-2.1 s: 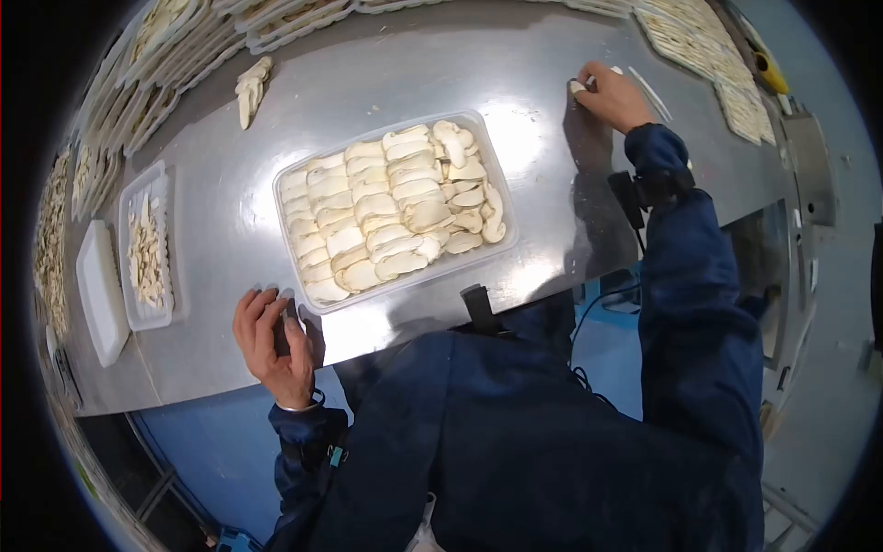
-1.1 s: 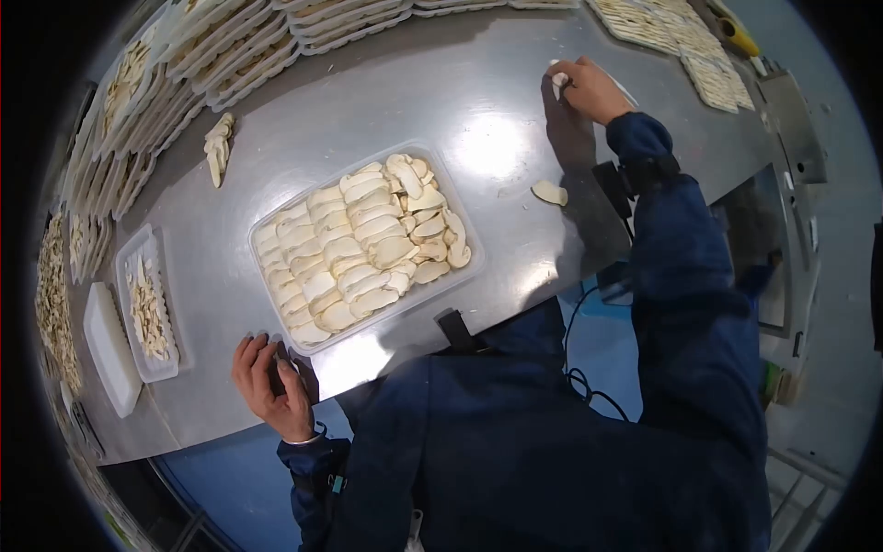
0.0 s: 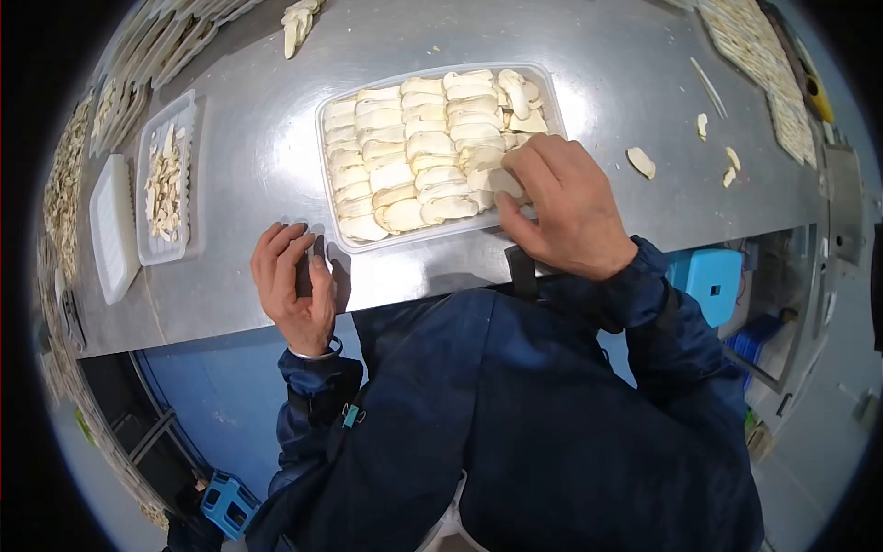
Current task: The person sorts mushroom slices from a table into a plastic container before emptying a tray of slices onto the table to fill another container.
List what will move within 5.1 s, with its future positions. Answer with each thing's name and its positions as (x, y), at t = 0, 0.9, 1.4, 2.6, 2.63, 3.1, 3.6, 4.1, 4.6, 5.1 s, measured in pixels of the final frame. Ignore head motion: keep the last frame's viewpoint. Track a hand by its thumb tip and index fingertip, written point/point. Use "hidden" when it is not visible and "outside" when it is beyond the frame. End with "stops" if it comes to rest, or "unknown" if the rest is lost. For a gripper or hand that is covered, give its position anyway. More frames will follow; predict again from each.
oblong mushroom slice: (733, 157) (731, 157) (725, 146) (614, 157) (588, 163) (489, 187) stops
broad mushroom slice: (640, 163) (640, 163) (640, 163) (640, 163) (640, 163) (640, 163) (640, 163) (639, 158) (630, 177) (589, 183)
right hand: (513, 194)/(522, 176) (739, 163)/(747, 157) (725, 153)/(729, 151) (626, 174)/(638, 158) (605, 181)/(617, 163) (513, 200)/(517, 180) (663, 157)/(671, 141) (644, 171)/(656, 167) (649, 178)/(631, 158) (608, 200)/(615, 177)

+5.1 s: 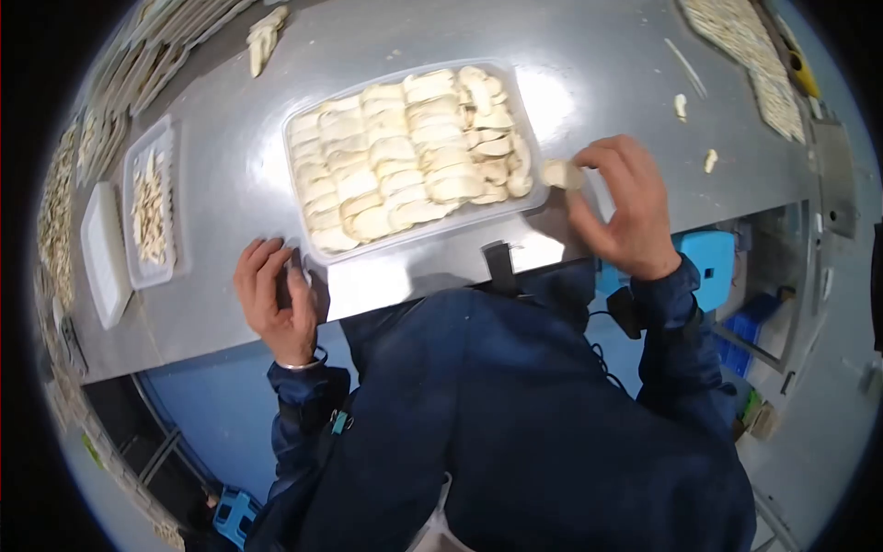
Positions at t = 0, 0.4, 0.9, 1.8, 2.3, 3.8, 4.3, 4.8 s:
broad mushroom slice: (560, 174) (460, 205) stops
curved mushroom slice: (711, 161) (711, 161) (711, 161) (675, 142) (670, 140) (470, 71) stops
small curved mushroom slice: (680, 106) (680, 106) (680, 106) (680, 106) (680, 106) (680, 106) (675, 103) (490, 117)
right hand: (579, 190)/(584, 166) (487, 218)/(482, 189) (718, 153)/(723, 148) (694, 147)/(690, 142) (673, 147)/(679, 143) (703, 111)/(709, 111) (671, 107)/(683, 113) (520, 132)/(519, 110)

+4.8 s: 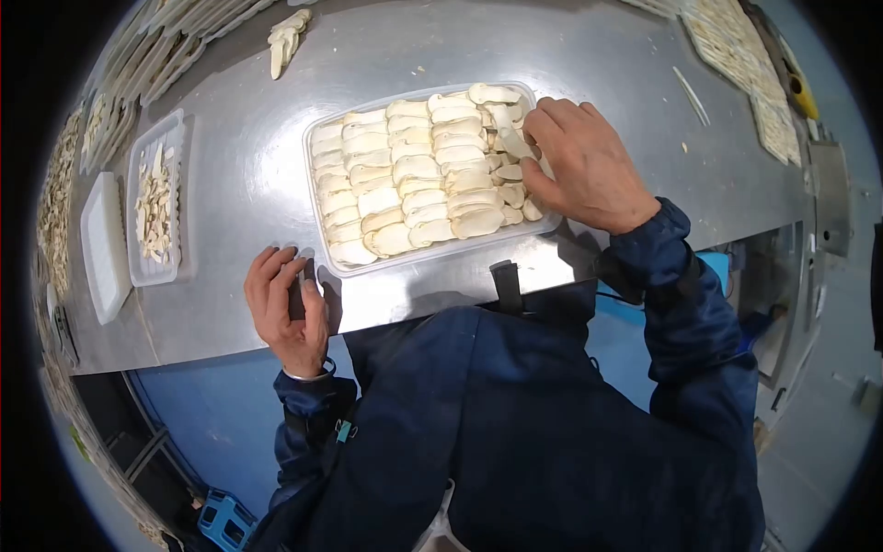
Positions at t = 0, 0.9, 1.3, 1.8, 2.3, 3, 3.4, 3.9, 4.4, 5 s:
bunch of mushroom slices: (286, 41) (286, 41) (286, 34) (528, 33) (584, 64) (595, 95) (637, 162) (653, 162) (651, 146) (651, 146)
long dark-edged mushroom slice: hidden hidden hidden hidden hidden hidden hidden (626, 177) (626, 177) (604, 163)
blunt-ended mushroom slice: hidden hidden hidden (468, 11) (471, 8) (571, 66) (585, 83) stops
short mushroom slice: hidden hidden hidden hidden hidden hidden hidden hidden (654, 183) (685, 182)
left hand: (304, 284)/(300, 261) (197, 162)/(184, 121) (286, 64)/(260, 37) outside (223, 218)/(213, 184) (267, 285)/(257, 263) stops
right hand: (539, 159)/(541, 138) (645, 199)/(650, 185) (648, 201)/(650, 191) (646, 202)/(649, 192) (620, 75)/(610, 29) (591, 67)/(580, 53) (641, 172)/(647, 126) (657, 164)/(659, 150) (673, 185)/(676, 168) (632, 177)/(624, 156)

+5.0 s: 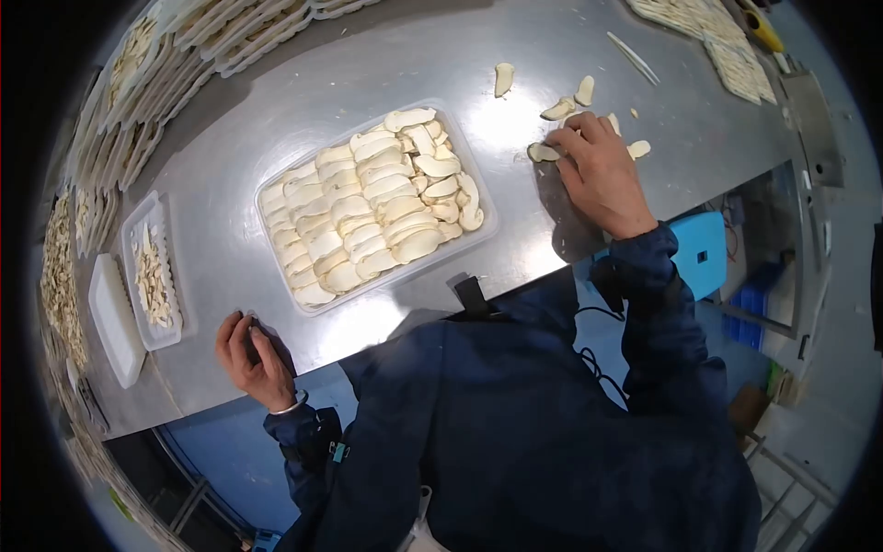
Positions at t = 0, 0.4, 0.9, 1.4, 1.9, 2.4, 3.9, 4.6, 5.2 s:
long dark-edged mushroom slice: (544, 152) (547, 151) (543, 142) (528, 155) (532, 156) (419, 127) stops
blunt-ended mushroom slice: (504, 79) (504, 79) (504, 79) (504, 79) (504, 79) (504, 79) (498, 78) (496, 90) (415, 137)
right hand: (573, 160)/(558, 141) (562, 166)/(558, 144) (546, 146)/(553, 135) (550, 170)/(555, 157) (540, 166)/(553, 154) (438, 131)/(437, 111) (503, 84)/(516, 74) (501, 97)/(507, 82) (432, 141)/(425, 124)

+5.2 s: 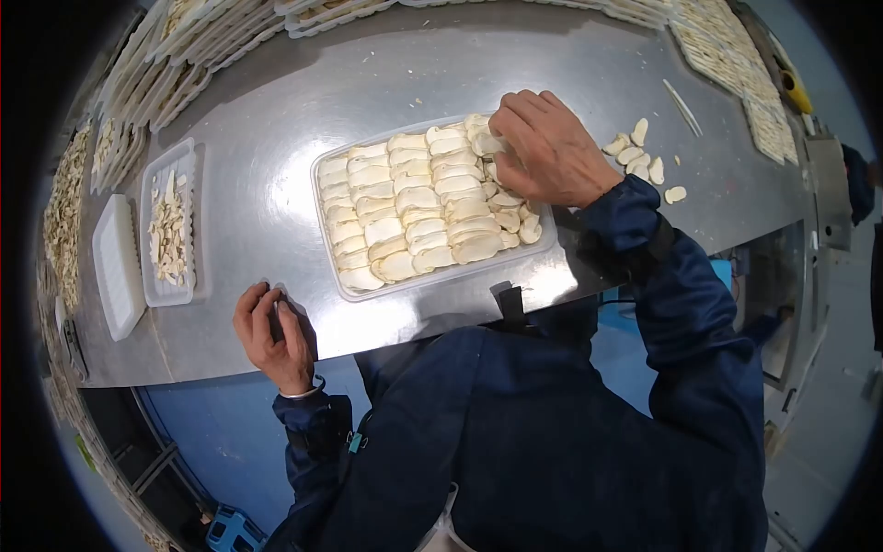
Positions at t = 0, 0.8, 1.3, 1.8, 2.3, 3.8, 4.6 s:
round-capped mushroom slice: (639, 131) (639, 131) (645, 134) (644, 129) (645, 124) (637, 123) (488, 154)
right hand: (508, 152)/(508, 134) (684, 152)/(678, 138) (654, 142)/(656, 132) (647, 139)/(658, 133) (648, 132)/(659, 131) (638, 128)/(647, 119) (511, 166)/(506, 146)

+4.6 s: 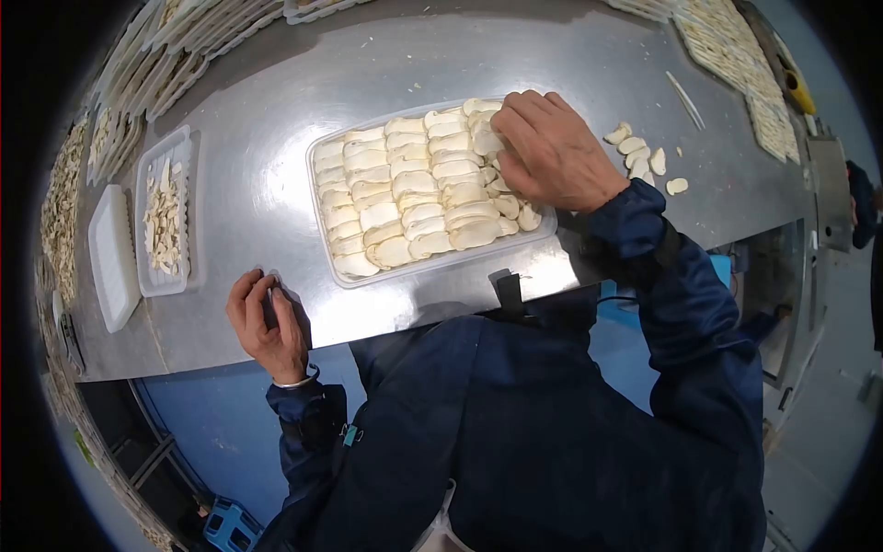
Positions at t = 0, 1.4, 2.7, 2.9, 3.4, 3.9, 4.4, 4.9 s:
tapered mushroom slice: (618, 134) (589, 116) (583, 135) (508, 157) (494, 155) stops
narrow mushroom slice: (649, 188) (649, 188) (649, 188) (649, 188) (649, 188) (649, 188) (649, 188) (625, 192)
right hand: (511, 151)/(506, 131) (591, 119)/(604, 112) (593, 152)/(600, 139) (538, 167)/(541, 148) (521, 163)/(516, 138) (690, 176)/(687, 161) (663, 194)/(669, 188) (642, 202)/(645, 184)

